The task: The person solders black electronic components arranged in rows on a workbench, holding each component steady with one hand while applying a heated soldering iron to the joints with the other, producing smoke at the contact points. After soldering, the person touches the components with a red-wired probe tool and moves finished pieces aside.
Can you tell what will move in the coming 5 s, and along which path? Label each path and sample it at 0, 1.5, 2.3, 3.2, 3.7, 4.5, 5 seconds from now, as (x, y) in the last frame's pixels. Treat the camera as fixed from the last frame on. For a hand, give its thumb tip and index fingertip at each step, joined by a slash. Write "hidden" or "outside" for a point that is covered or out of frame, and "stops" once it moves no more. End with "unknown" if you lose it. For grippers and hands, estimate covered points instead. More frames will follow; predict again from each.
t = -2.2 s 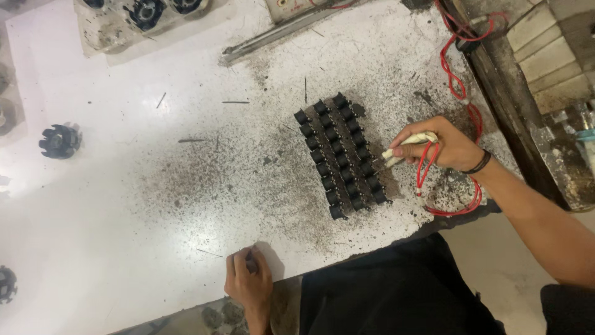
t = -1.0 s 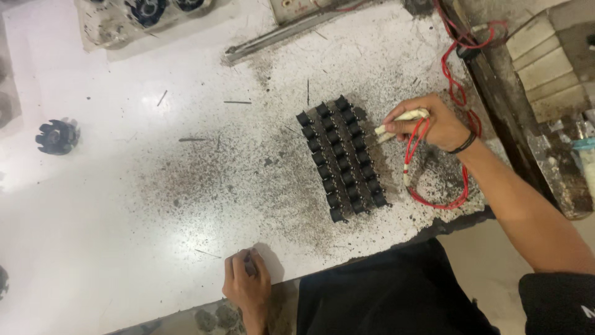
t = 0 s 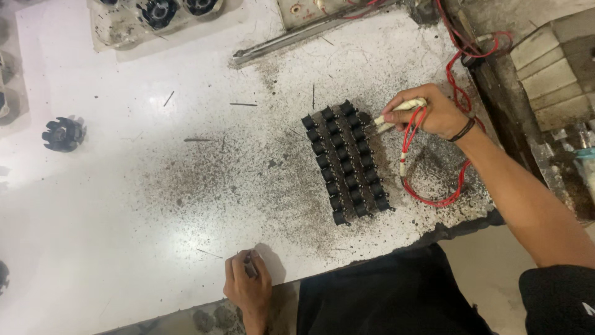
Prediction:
white probe tool with red wires: (401, 110) (384, 81) (362, 88) (366, 101) (372, 117) (380, 131) (379, 130)
right hand: (380, 119)/(376, 114) (364, 90)/(361, 85) (344, 97)/(340, 91) (354, 113)/(352, 107) (355, 128)/(352, 122) (368, 142)/(364, 135) (365, 140)/(362, 134)

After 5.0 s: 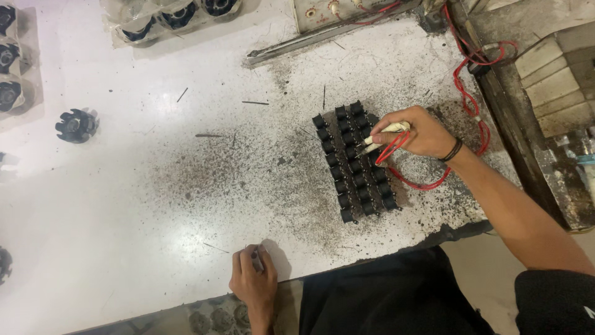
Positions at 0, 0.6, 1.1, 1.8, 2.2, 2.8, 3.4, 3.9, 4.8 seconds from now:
white probe tool with red wires: (386, 132) (393, 146) (400, 153) (393, 162) (404, 177) (397, 176) (429, 199) (404, 190) (384, 199)
right hand: (372, 142)/(369, 136) (383, 157)/(379, 150) (386, 164)/(383, 155) (380, 171)/(377, 163) (391, 189)/(387, 180) (387, 186)/(383, 180) (415, 212)/(407, 201) (393, 201)/(389, 192) (371, 212)/(370, 204)

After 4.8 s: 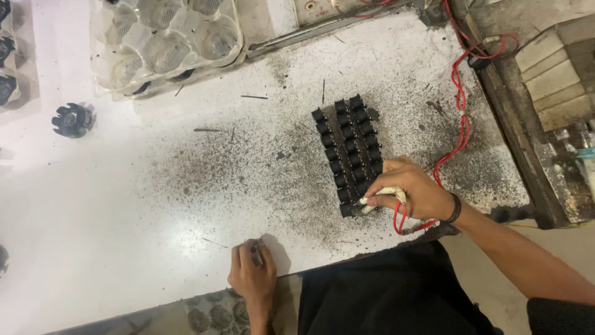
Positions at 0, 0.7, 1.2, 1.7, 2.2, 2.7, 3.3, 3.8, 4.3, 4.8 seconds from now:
white probe tool with red wires: (384, 194) (380, 178) (387, 163) (375, 163) (373, 148) (378, 133) (366, 133) (359, 119) (358, 101) (356, 103)
right hand: (371, 207)/(370, 199) (368, 191)/(368, 184) (376, 181)/(374, 170) (362, 177)/(362, 169) (358, 162)/(357, 153) (364, 151)/(362, 141) (351, 145)/(351, 136) (338, 132)/(338, 124) (338, 117)/(337, 106) (340, 116)/(338, 105)

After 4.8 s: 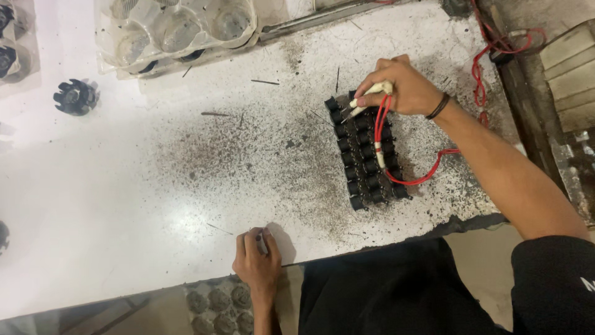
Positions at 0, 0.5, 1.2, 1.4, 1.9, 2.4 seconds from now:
white probe tool with red wires: (370, 94) (368, 94) (368, 93) (377, 89) (445, 59) (366, 72)
small black electronic component: (336, 116) (336, 116) (336, 116) (336, 116) (323, 115) (281, 187)
thin metal hand tool: (261, 244) (261, 245) (261, 187) (261, 166) (265, 152) hidden
left hand: (263, 230)/(259, 230) (264, 231)/(261, 231) (236, 168)/(240, 158) (306, 120)/(320, 105) (325, 112)/(343, 101) (268, 196)/(278, 174)
right hand: (352, 107)/(351, 95) (348, 107)/(346, 97) (342, 110)/(340, 100) (353, 105)/(352, 91) (414, 74)/(417, 58) (340, 92)/(336, 82)

